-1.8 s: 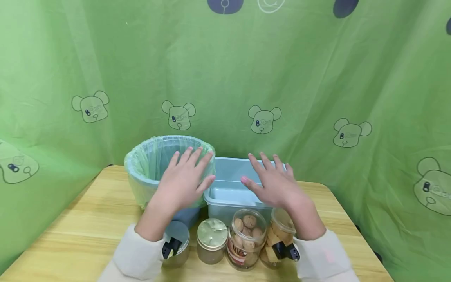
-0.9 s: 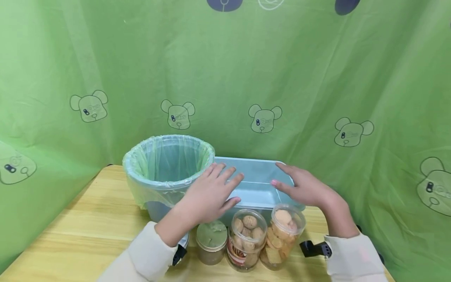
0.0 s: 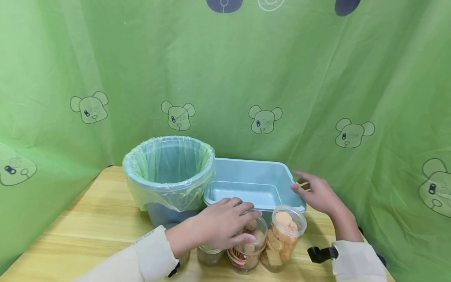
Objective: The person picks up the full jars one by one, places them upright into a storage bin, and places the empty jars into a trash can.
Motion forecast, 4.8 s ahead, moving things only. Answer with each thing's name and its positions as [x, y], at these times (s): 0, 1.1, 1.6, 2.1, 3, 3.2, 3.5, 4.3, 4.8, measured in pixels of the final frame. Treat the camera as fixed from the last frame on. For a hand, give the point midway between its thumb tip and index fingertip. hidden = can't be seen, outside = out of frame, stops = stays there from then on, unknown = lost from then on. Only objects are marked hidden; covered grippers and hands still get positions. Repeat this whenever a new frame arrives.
clear jar of round brown cookies with red label: [247, 244] [247, 244] [248, 244] [247, 246] [246, 248] [246, 243] [248, 232] [248, 194] [246, 176]
left hand: [269, 224] [273, 234] [273, 234] [273, 237] [270, 234] [271, 230] [272, 219] [272, 181] [269, 166]

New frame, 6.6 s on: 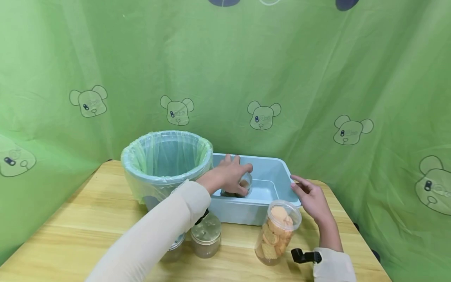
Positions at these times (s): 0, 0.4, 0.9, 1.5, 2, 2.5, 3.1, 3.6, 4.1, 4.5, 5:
left hand: [260, 182] [258, 184] [258, 184] [259, 182] [263, 179] [269, 189] [287, 206] [302, 218] [307, 225] [306, 224] [306, 228]

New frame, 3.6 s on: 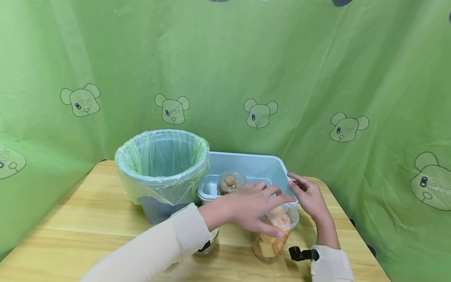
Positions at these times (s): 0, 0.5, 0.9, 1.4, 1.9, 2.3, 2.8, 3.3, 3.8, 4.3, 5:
tall clear jar of orange crackers: [275, 232] [275, 232] [275, 232] [276, 232] [275, 230] [277, 225] [280, 208] [282, 183] [277, 168] [272, 171] [267, 180]
left hand: [299, 216] [305, 223] [304, 223] [303, 227] [304, 226] [306, 220] [308, 198] [307, 172] [304, 157] [299, 160] [289, 179]

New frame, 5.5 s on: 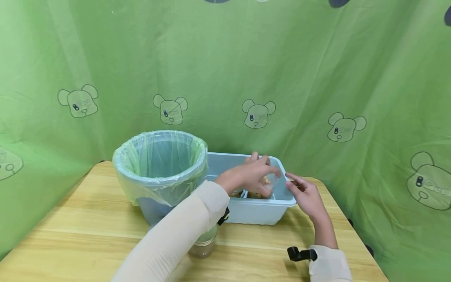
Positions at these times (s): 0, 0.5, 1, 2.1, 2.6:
left hand: [284, 184] [285, 184] [284, 183] [286, 180] [285, 172]

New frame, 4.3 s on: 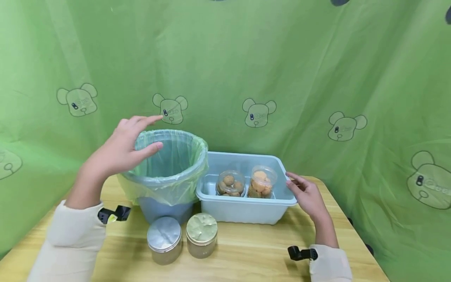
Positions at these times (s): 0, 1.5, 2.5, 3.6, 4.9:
left hand: [174, 132] [132, 154] stops
right hand: [297, 175] [297, 177] [301, 173] [261, 171] [204, 242]

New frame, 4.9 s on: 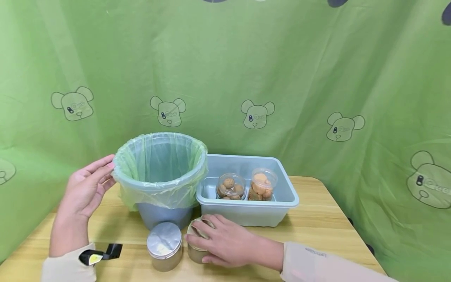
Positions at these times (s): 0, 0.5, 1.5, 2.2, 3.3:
empty jar with gold lid: [199, 241] [200, 243] [212, 238] [214, 179] [174, 151]
right hand: [205, 247] [204, 243] [218, 238] [220, 178] [176, 145]

